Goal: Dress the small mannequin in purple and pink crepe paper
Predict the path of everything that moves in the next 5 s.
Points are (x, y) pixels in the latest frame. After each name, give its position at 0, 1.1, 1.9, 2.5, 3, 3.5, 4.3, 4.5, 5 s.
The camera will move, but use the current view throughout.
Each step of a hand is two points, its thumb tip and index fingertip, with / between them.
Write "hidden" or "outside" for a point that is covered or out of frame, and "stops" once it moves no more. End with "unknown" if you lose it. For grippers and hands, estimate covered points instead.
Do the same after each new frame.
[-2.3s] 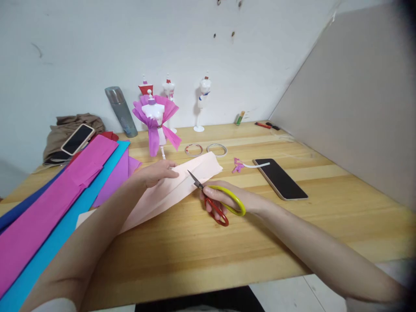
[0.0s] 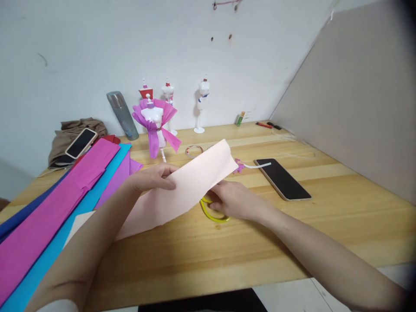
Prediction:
pale pink crepe paper strip: (170, 194) (169, 205) (165, 206) (165, 203) (168, 206) (168, 202) (169, 204) (168, 204) (161, 205)
right hand: (213, 204)/(205, 192) (207, 179)/(208, 182) (223, 161)/(219, 156) (208, 177)/(210, 177) (214, 181)/(210, 183) (214, 182)/(207, 181) (213, 184)/(213, 186) (212, 179)/(207, 178) (206, 208)/(198, 207)

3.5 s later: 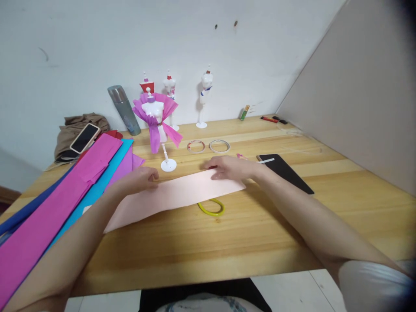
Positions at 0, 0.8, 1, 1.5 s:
right hand: (215, 178)/(208, 176) (214, 179)/(214, 181) (213, 174)/(208, 173) (207, 202)/(198, 202)

